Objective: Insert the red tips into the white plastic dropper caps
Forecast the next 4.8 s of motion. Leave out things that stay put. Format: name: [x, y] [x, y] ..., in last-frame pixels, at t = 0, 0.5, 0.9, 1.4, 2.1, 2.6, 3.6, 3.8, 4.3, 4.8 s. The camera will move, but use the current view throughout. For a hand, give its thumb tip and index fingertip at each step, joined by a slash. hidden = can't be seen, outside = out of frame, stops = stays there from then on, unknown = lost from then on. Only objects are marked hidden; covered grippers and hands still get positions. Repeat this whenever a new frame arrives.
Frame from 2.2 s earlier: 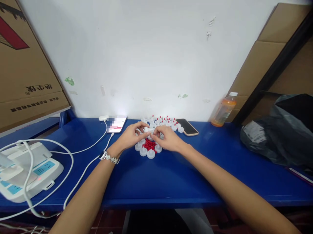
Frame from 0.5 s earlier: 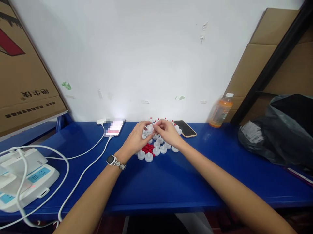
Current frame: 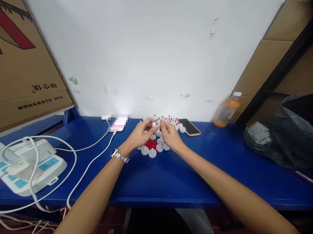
white plastic dropper cap: [155, 124] [152, 123] [156, 125] [146, 124] hidden hidden hidden hidden hidden hidden
left hand: [160, 127]/[158, 127] [152, 119]/[148, 137] [161, 128]/[160, 125] [149, 123]/[148, 123] [172, 125]/[171, 127] [162, 137]/[160, 138] [151, 138]/[149, 140] stops
right hand: [161, 120]/[163, 131] [154, 125]/[155, 134] [160, 121]/[162, 133] [151, 136]/[152, 139] [180, 127]/[179, 128] [173, 143]/[172, 137] [157, 154]/[157, 152] [156, 154]/[158, 150] [159, 153]/[160, 152] [165, 148]/[163, 146]

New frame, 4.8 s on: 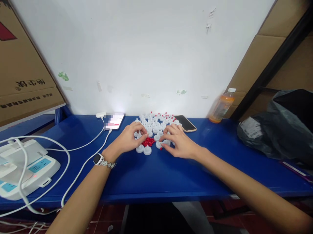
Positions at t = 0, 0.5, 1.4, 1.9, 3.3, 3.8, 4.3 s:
pile of small red tips: [148, 142] [148, 142] [148, 142] [147, 141] [147, 139] [149, 136] [153, 136]
left hand: [148, 136]/[146, 138] [148, 135]/[146, 137] [147, 154]/[133, 126] [154, 155]/[140, 125] [156, 152]/[141, 123] [158, 147]/[143, 121] [159, 126]/[153, 117]
right hand: [161, 145]/[160, 143] [162, 150]/[164, 147] [155, 142]/[156, 129] [161, 148]/[158, 134] [159, 147]/[154, 133] [160, 143]/[155, 130] [172, 121]/[172, 119]

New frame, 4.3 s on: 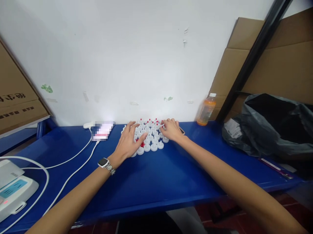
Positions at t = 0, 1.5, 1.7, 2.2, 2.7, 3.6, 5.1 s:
white plastic dropper cap: [161, 127] [146, 131] [147, 131] [145, 132] [146, 131] [149, 133] [146, 124]
left hand: [146, 135]/[141, 126] [146, 133]/[145, 132] [144, 131]/[143, 132] [145, 133]/[144, 141] [146, 130]/[145, 139] [146, 132]/[145, 138] [139, 136]/[139, 139]
right hand: [161, 127]/[161, 125] [146, 130]/[147, 132] [146, 131]/[145, 134] [147, 131]/[151, 142] [147, 128]/[153, 138] [148, 126]/[154, 139] [146, 119]/[145, 120]

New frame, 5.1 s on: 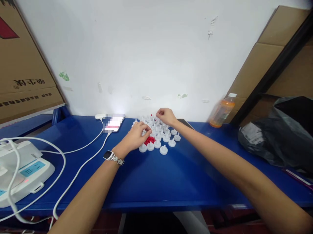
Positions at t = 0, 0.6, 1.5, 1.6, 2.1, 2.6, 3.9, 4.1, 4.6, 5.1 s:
white plastic dropper cap: hidden [152, 120] [159, 116] [158, 125] [161, 132] [160, 128] [167, 127] [157, 119] [150, 118] hidden
left hand: [152, 131]/[151, 134] [152, 131]/[150, 135] [153, 127]/[153, 130] [155, 127]/[155, 129] [158, 126]/[156, 134] [157, 124]/[155, 133] [153, 135]/[152, 136] [152, 134]/[151, 136] [152, 134]/[151, 137] [154, 135]/[152, 139]
right hand: [158, 115]/[157, 116] [154, 118]/[153, 119] [160, 112]/[159, 112] [160, 124]/[160, 125] [160, 134]/[158, 131] [160, 132]/[158, 128] [163, 126]/[166, 126] [157, 116]/[156, 116] [152, 115]/[150, 115] [154, 114]/[152, 114]

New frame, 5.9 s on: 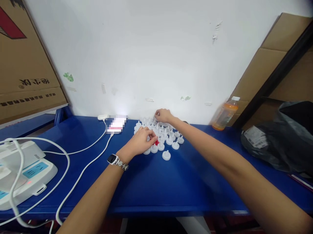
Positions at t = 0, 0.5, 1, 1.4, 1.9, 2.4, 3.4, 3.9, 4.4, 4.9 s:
white plastic dropper cap: hidden hidden [157, 125] [164, 127] [164, 129] [164, 128] [167, 122] hidden hidden hidden
left hand: [158, 137]/[156, 141] [157, 136]/[155, 140] [160, 131]/[156, 129] [164, 137]/[161, 135] [162, 132]/[159, 136] [164, 133]/[163, 136] [157, 134]/[156, 138] [159, 136]/[157, 140] [159, 135]/[156, 139] [164, 132]/[163, 124]
right hand: [156, 117]/[156, 117] [157, 121]/[159, 117] [159, 125]/[159, 127] [162, 132]/[162, 135] [170, 135]/[167, 140] [165, 128]/[163, 134] [167, 121]/[167, 122] [159, 117]/[158, 119] [161, 119]/[163, 120] [164, 122]/[166, 131]

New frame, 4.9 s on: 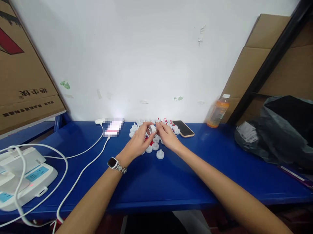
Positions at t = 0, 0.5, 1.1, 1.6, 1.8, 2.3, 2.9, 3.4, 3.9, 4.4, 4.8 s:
white plastic dropper cap: [153, 129] [154, 127] [149, 128] [157, 122] [155, 124] hidden hidden hidden hidden hidden hidden
white plastic dropper cap: hidden hidden hidden hidden hidden [159, 122] [152, 131] [151, 126] [147, 127] [150, 127] [150, 126]
left hand: [155, 133]/[154, 125] [151, 124]/[153, 131] [151, 131]/[149, 126] [150, 132]/[149, 131] [151, 133]/[150, 133] [151, 132]/[151, 132] [156, 135]/[156, 127] [151, 122]/[149, 132] [148, 122]/[144, 133] [148, 122]/[150, 129] [152, 129]/[152, 125]
right hand: [155, 123]/[158, 132] [158, 122]/[160, 134] [152, 128]/[152, 126] [158, 120]/[156, 120] [155, 122]/[155, 122] [160, 119]/[161, 120] [155, 123]/[158, 134] [155, 122]/[157, 133] [150, 122]/[154, 133] [153, 121]/[156, 134] [153, 122]/[157, 134]

